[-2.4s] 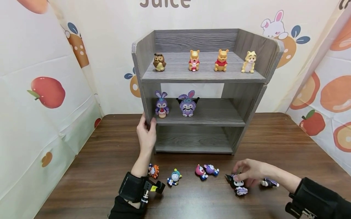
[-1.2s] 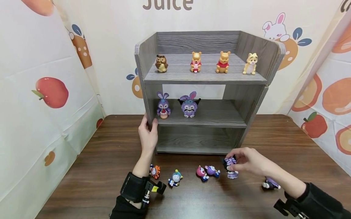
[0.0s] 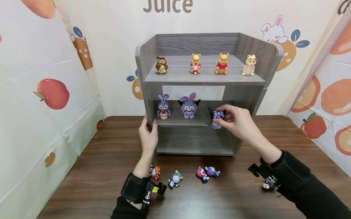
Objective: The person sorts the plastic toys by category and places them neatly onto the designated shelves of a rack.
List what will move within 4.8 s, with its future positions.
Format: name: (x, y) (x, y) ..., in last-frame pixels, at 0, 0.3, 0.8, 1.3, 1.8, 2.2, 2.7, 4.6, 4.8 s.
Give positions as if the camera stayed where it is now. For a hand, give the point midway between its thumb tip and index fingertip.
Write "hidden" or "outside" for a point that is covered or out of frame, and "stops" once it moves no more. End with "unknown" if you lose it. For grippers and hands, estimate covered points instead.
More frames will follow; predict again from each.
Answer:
black-eared figurine with striped purple bow: (217, 118) (215, 112) (212, 110) stops
right hand: (216, 117) (214, 111) (211, 108) (211, 108) (214, 108) (225, 112) (236, 139) unknown

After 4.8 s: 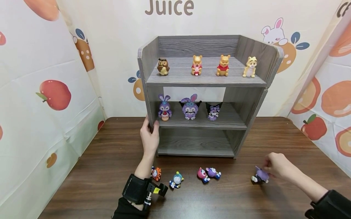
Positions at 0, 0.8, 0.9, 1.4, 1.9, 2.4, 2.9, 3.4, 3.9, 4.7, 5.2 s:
purple pointy-eared figurine: hidden (252, 170) (252, 170) (255, 172) (255, 174) (256, 174) (256, 172) (256, 174) (256, 174) (252, 165) (245, 145)

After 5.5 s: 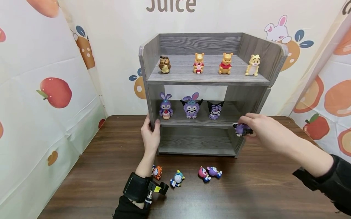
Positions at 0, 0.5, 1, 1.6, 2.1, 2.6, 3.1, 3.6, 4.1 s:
purple pointy-eared figurine: (242, 129) (237, 115) stops
right hand: (244, 133) (240, 116) (239, 115) (238, 114) (237, 116) (229, 145) (216, 163) (210, 170) (212, 174)

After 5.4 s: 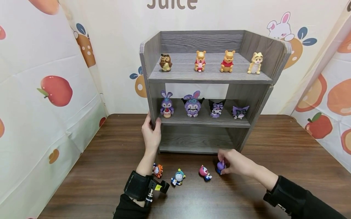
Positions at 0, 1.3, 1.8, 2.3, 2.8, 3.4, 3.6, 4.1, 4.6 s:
small purple and blue figurine: (221, 167) (221, 169) (223, 157) (223, 144) (226, 143) (227, 144) stops
right hand: (222, 169) (219, 172) (223, 159) (226, 147) (227, 144) (228, 143) (228, 143) (220, 146) (205, 162)

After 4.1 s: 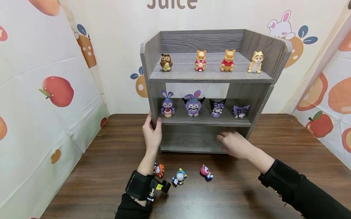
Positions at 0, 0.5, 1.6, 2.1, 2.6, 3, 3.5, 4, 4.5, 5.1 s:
small pink and blue figurine: (206, 173) (206, 173) (207, 172) (207, 169) (206, 171) (207, 172) (208, 172) (210, 168) (213, 151) (213, 139)
right hand: (221, 146) (206, 162) (204, 173) (206, 170) (205, 175) (205, 176) (205, 174) (209, 170) (212, 152) (213, 141)

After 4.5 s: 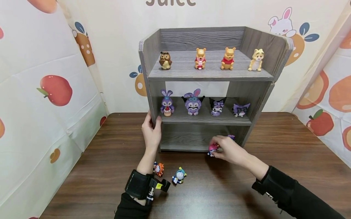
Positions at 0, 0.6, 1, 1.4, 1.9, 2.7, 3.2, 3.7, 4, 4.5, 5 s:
small pink and blue figurine: (213, 150) (213, 138) stops
left hand: (155, 111) (155, 111) (155, 111) (155, 111) (155, 111) (155, 111) (155, 112) (155, 111) (156, 112) (149, 108) (173, 119)
right hand: (212, 151) (213, 140) (213, 140) (212, 139) (213, 135) (239, 125) (262, 111) (255, 113) stops

